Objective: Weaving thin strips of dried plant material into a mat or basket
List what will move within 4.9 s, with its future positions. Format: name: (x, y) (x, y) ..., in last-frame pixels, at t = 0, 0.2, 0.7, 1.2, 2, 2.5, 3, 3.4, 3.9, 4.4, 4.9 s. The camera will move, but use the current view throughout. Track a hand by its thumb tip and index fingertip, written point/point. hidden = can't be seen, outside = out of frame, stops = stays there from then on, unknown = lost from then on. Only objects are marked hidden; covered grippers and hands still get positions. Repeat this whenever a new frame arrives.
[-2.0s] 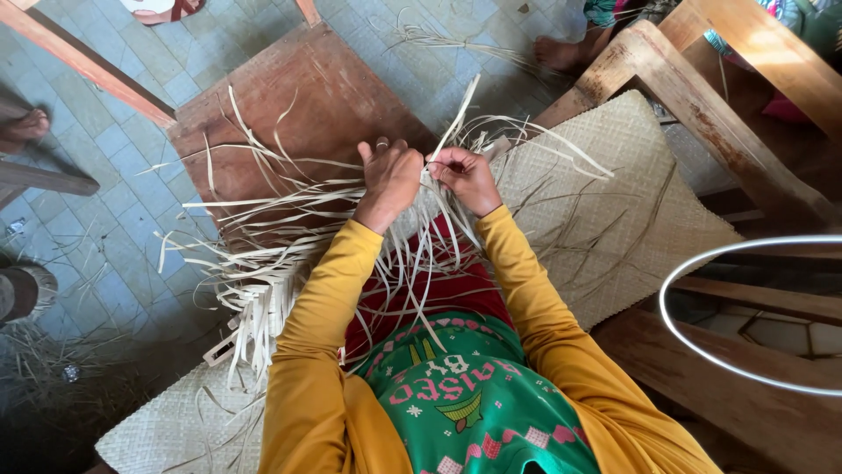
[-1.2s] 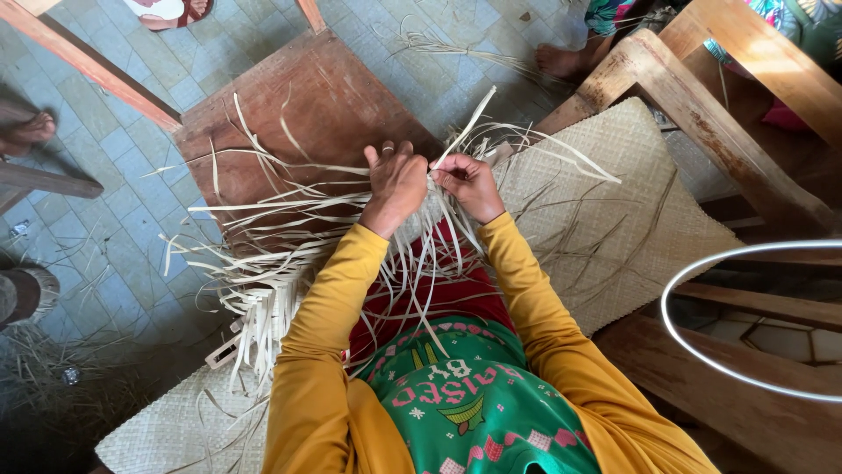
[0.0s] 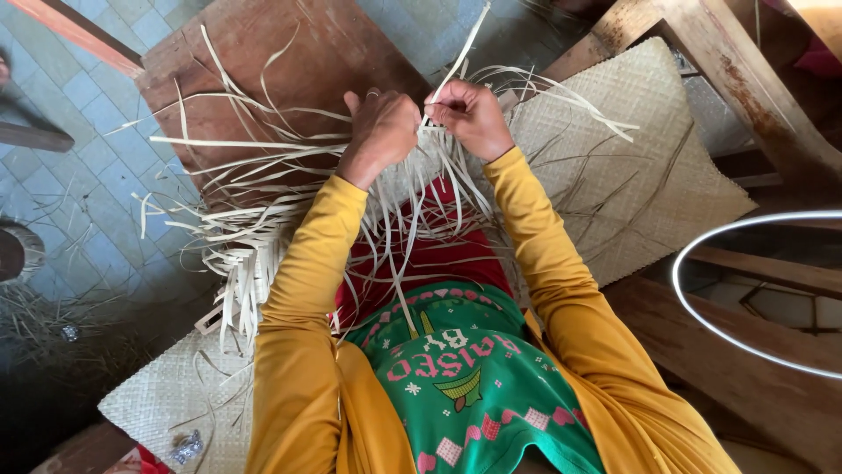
left hand: (397, 134)/(400, 142) (399, 132)/(406, 140) (407, 124)/(414, 136) (410, 125)/(412, 133) (420, 128)/(420, 138) (421, 126)/(428, 139) (416, 143)/(410, 151) (419, 129)/(412, 145) (423, 123)/(427, 134) (429, 124)/(424, 133) (423, 120)/(413, 137)
right hand: (424, 108)/(429, 110) (425, 110)/(427, 108) (424, 151)/(410, 149) (586, 292)/(569, 272) (419, 151)/(424, 147) (426, 153)/(428, 151) (478, 91)/(479, 89) (434, 121)/(435, 120) (428, 150)/(430, 148) (431, 142)/(440, 133) (441, 146)/(434, 150)

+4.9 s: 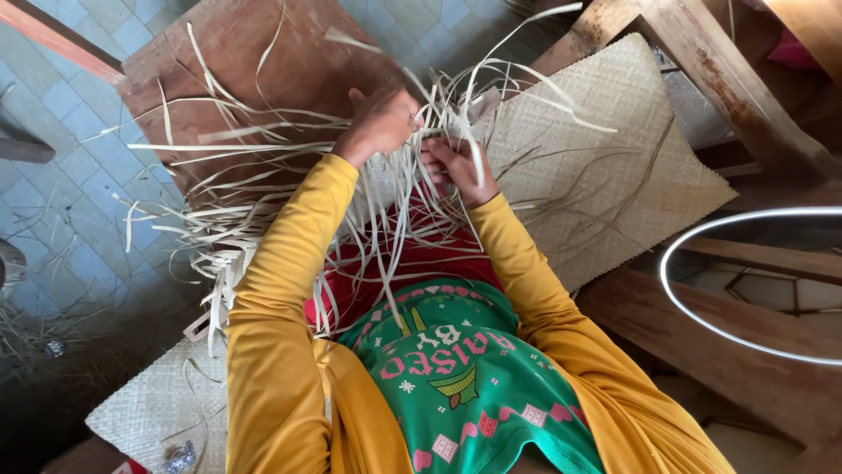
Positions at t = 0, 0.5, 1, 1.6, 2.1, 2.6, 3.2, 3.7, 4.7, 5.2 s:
left hand: (410, 118)/(400, 134) (421, 127)/(415, 140) (421, 133)/(412, 139) (420, 125)/(408, 136) (420, 124)/(408, 136) (418, 123)/(411, 133) (424, 125)/(414, 127) (430, 129)/(421, 129) (428, 129)/(417, 138) (435, 126)/(423, 132)
right hand: (428, 143)/(421, 147) (420, 147)/(424, 146) (438, 132)/(435, 142) (429, 118)/(427, 118) (430, 121)/(433, 125) (425, 144)/(424, 139) (454, 117)/(456, 106) (431, 141)/(429, 145) (436, 123)/(435, 116) (425, 152)/(430, 150)

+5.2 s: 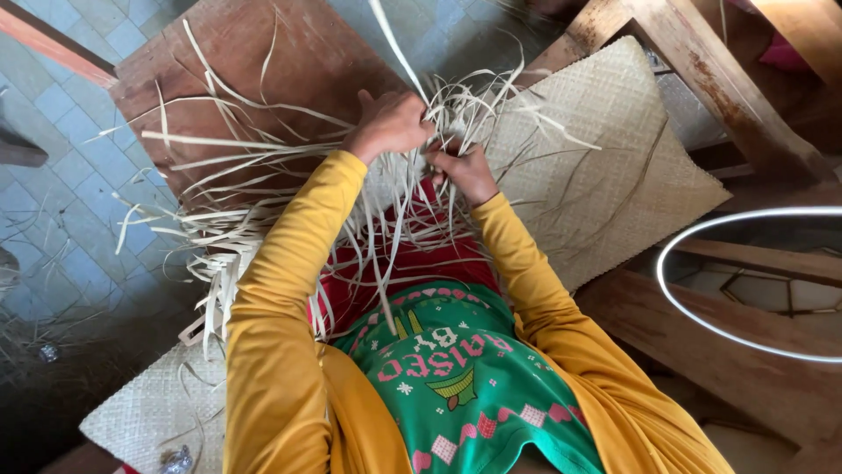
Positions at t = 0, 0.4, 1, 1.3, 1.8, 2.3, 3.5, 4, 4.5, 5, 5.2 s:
partly woven mat of pale dried leaf strips: (368, 184) (369, 183) (374, 186) (375, 187) (373, 185) (374, 186) (379, 187) (379, 185) (380, 184) stops
left hand: (431, 129)/(419, 135) (435, 132)/(418, 127) (434, 130)/(423, 129) (431, 142)/(424, 136) (430, 132)/(416, 136) (438, 127)/(424, 125) (433, 140)/(423, 133) (437, 136)/(423, 130) (441, 125)/(425, 121) stops
right hand: (421, 155)/(425, 153) (448, 131)/(452, 122) (428, 154)/(431, 157) (460, 98)/(457, 105) (434, 122)/(441, 115) (427, 148)/(432, 150) (459, 95)/(467, 90) (431, 121)/(446, 135) (434, 163)/(439, 165) (581, 138)/(524, 135) (678, 152)/(578, 118)

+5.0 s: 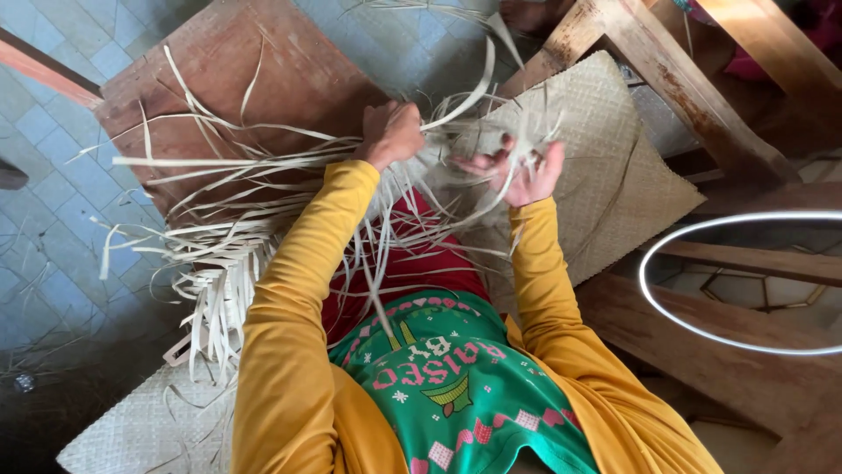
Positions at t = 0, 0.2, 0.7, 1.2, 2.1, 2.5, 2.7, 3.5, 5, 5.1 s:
partly woven mat of pale dried leaf strips: (376, 195) (376, 194) (374, 195) (366, 207) (351, 202) (342, 207) (342, 207) (349, 194) (360, 209) (359, 199)
left hand: (419, 133)/(413, 135) (418, 133)/(412, 130) (416, 131)/(411, 128) (427, 130)/(415, 126) (403, 3)/(391, 2) (281, 90)/(276, 59) (210, 166)/(207, 144) (380, 223)/(393, 215) (463, 193)/(457, 130) (462, 174)/(459, 118)
right hand: (562, 145)/(508, 143) (653, 157)/(559, 126) (589, 160)/(639, 158) (432, 154)/(438, 152) (452, 168)/(445, 179) (542, 174)/(543, 173) (566, 170)/(566, 179) (426, 157)/(433, 144) (436, 156)/(442, 143) (438, 155)/(445, 147)

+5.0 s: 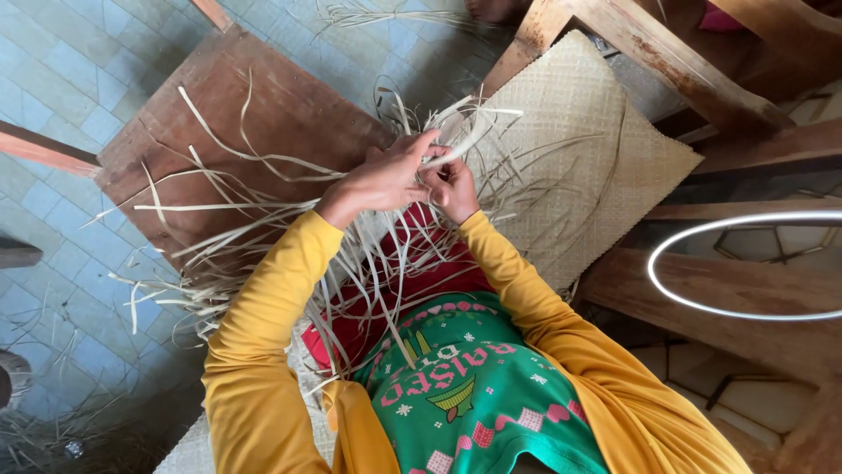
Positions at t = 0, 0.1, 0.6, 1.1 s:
left hand: (452, 200)/(436, 139) (446, 183)/(435, 127) (367, 139)/(388, 139) (380, 135)/(394, 132)
right hand: (421, 166)/(425, 152) (423, 165)/(428, 155) (422, 163)/(430, 161) (432, 150)/(424, 135)

